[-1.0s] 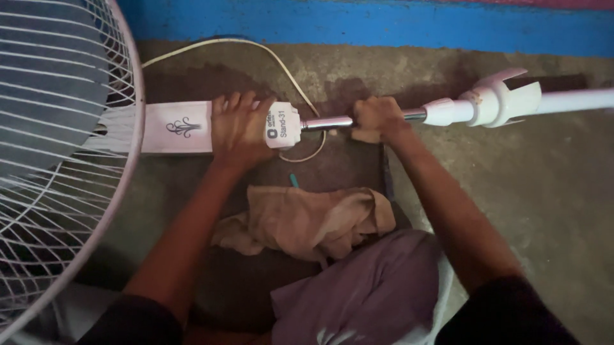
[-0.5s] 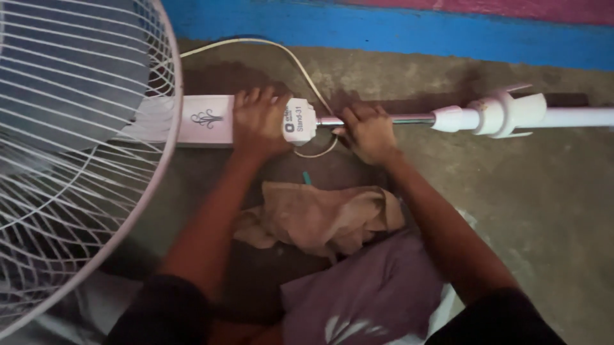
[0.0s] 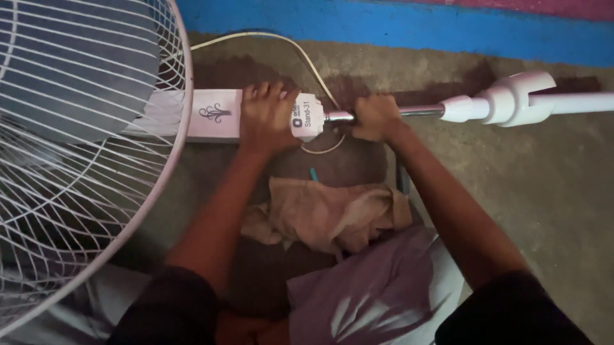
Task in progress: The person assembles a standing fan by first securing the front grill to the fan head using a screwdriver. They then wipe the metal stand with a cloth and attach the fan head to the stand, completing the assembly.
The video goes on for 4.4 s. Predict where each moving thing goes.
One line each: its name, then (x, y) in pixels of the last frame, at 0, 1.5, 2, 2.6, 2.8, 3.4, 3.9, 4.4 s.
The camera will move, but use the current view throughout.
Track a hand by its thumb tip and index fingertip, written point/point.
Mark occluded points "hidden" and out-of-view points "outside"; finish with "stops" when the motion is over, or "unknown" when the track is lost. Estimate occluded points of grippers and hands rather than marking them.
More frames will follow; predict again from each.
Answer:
white and chrome fan stand pole: (475, 108) (432, 114) (429, 113) (429, 121) (433, 116) (431, 109) (434, 119) (435, 117)
white fan head with grill and control housing: (134, 115) (50, 130) (50, 132) (57, 137) (61, 137) (53, 140) (64, 140) (68, 146)
left hand: (297, 138)/(298, 92) (244, 144)/(235, 104) (243, 144)/(233, 103) (246, 142)/(231, 102) (245, 145)/(230, 108) (249, 147)/(234, 109) stops
right hand: (338, 133)/(358, 118) (300, 136)/(303, 116) (295, 129)/(302, 115) (296, 138)/(307, 114) (293, 138)/(316, 121) (304, 137)/(305, 114) (303, 138)/(309, 125) (304, 138)/(313, 124)

